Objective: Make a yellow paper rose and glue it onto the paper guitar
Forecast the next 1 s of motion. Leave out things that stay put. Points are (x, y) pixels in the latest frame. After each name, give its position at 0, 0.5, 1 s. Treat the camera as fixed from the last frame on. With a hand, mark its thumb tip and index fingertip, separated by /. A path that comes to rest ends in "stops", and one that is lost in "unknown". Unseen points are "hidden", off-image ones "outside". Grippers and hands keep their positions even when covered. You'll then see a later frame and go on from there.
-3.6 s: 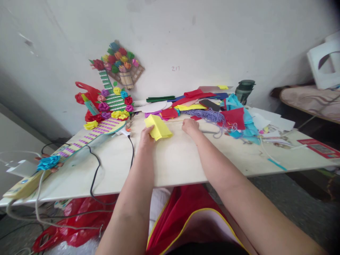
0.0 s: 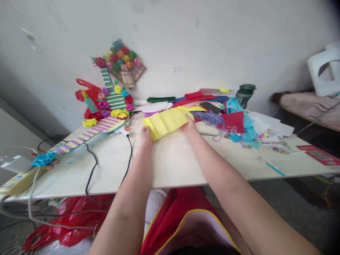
right hand: (185, 115)/(182, 115) (174, 121)/(180, 123) (172, 120)/(173, 120)

